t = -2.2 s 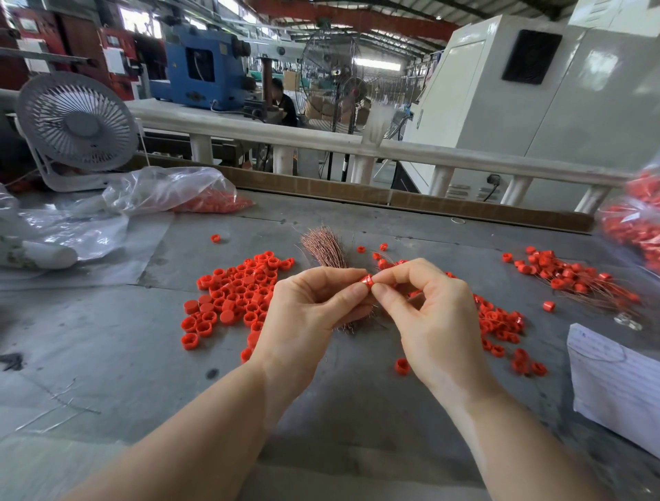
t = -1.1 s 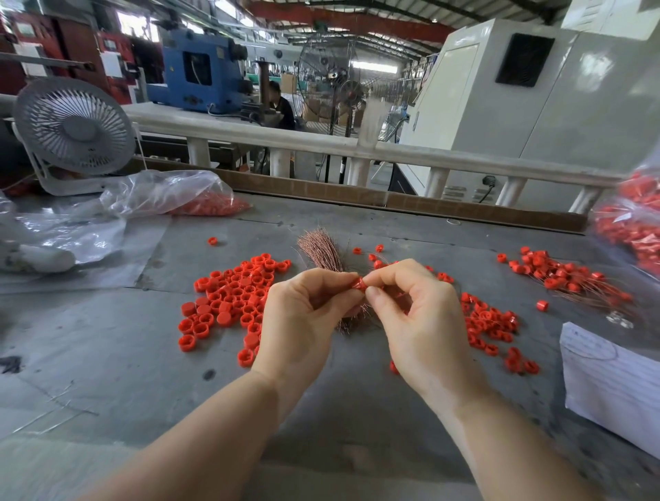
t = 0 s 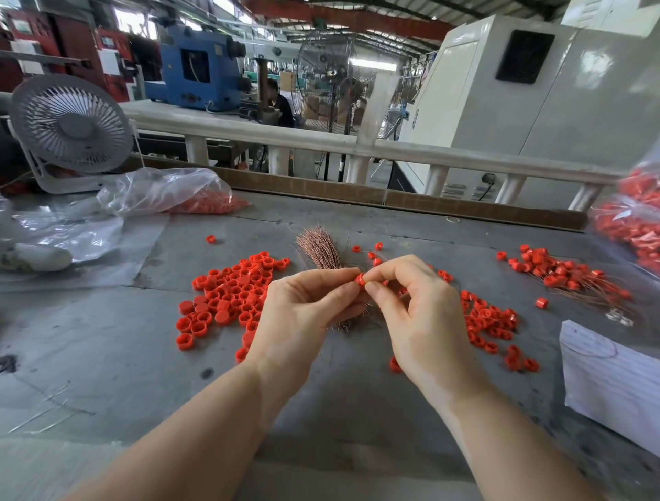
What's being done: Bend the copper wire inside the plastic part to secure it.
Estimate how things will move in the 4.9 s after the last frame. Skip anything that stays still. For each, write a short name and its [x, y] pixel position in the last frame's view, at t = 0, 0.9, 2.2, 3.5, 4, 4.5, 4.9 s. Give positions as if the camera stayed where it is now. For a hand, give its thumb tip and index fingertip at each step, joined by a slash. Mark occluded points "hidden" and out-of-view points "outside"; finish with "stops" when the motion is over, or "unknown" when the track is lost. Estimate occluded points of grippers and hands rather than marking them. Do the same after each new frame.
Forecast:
red plastic cap: [360, 280] [360, 279] [359, 278] [361, 280] [360, 284] [368, 283] [370, 290]
left hand: [358, 289]/[369, 273] [357, 288]/[366, 271] [358, 288]/[364, 274] [360, 290]/[364, 275] [357, 289]/[366, 279] [344, 285]/[376, 281] [351, 286]/[378, 286]
right hand: [365, 280]/[361, 282] [370, 276]/[367, 280] [369, 280]/[361, 278] [373, 281]/[370, 286] [363, 295]/[361, 286] [367, 285]/[371, 287] [368, 292]/[381, 299]

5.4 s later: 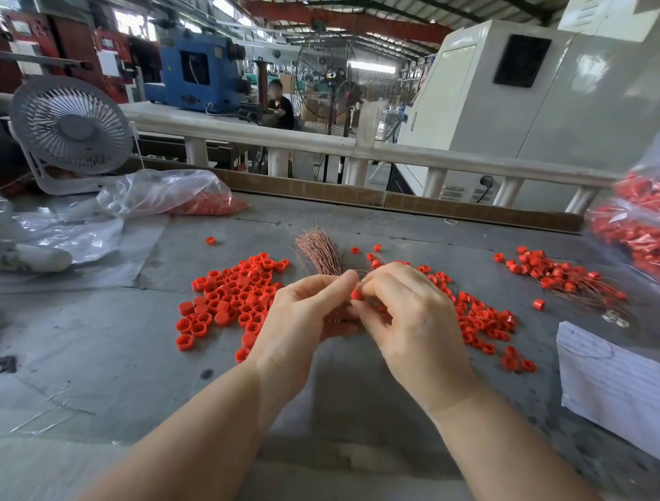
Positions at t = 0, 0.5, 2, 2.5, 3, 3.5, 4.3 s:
red plastic cap: [357, 293] [362, 288] [351, 275] [356, 274] stops
thin copper wire: hidden hidden [379, 268] [394, 249] [403, 248] [403, 245] [390, 232]
left hand: [362, 279]/[370, 291] [362, 293]/[368, 278] [347, 280]/[340, 264] [353, 282]/[344, 270] [361, 283]/[357, 276] [362, 284]/[365, 263] [364, 287]/[370, 268]
right hand: [358, 295]/[366, 299] [365, 290]/[372, 268] [388, 267]/[385, 264] [352, 280]/[351, 264] [353, 285]/[358, 265] [361, 281]/[357, 255] [356, 281]/[357, 273]

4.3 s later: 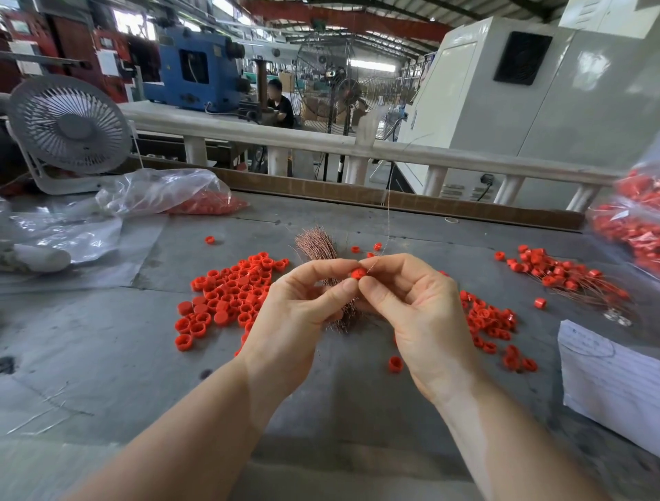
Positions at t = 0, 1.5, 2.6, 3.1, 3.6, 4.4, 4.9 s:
red plastic cap: [358, 274] [358, 277] [364, 278] [358, 278] [343, 270] [357, 284] [359, 284]
thin copper wire: [389, 229] [310, 202] hidden [281, 245] [272, 234] [283, 222] [299, 229]
left hand: [363, 285]/[369, 266] [368, 298]/[362, 283] [365, 290]/[369, 281] [367, 293]/[366, 278] [349, 277]/[346, 270] [364, 294]/[368, 284] [363, 291]/[376, 282]
right hand: [355, 279]/[355, 271] [355, 280]/[351, 269] [359, 282]/[360, 273] [365, 283]/[361, 279] [352, 287]/[352, 285] [360, 288]/[342, 284] [359, 280]/[348, 288]

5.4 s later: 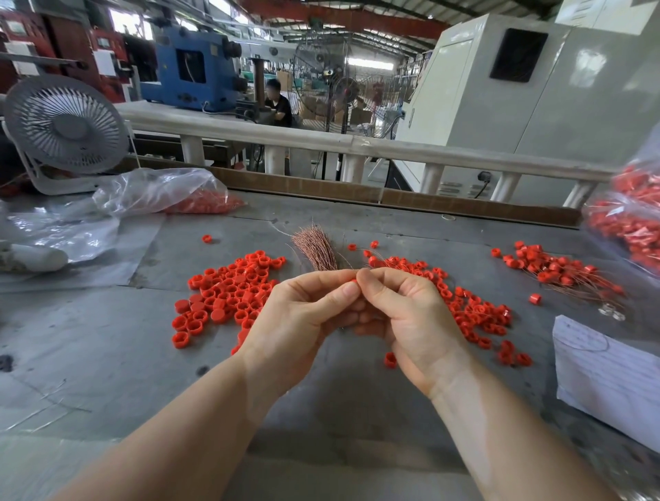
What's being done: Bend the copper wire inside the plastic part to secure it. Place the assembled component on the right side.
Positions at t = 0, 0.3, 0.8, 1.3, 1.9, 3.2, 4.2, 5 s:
red plastic cap: hidden hidden hidden hidden [362, 302] [364, 276] [359, 298] hidden
thin copper wire: [289, 236] [336, 253] [341, 253] [314, 214] [359, 228] [367, 286] [360, 272] [352, 279]
left hand: [357, 290]/[372, 279] [360, 287]/[375, 280] [360, 290]/[371, 290] [361, 287]/[373, 286] [380, 315]/[377, 293] [368, 285]/[380, 282] [359, 289]/[368, 288] [361, 295]/[358, 299]
right hand: [359, 274]/[341, 287] [356, 276]/[341, 286] [345, 273]/[321, 285] [347, 284]/[325, 280] [355, 278]/[345, 282] [362, 275]/[360, 292] [365, 270]/[366, 300] [356, 276]/[364, 310]

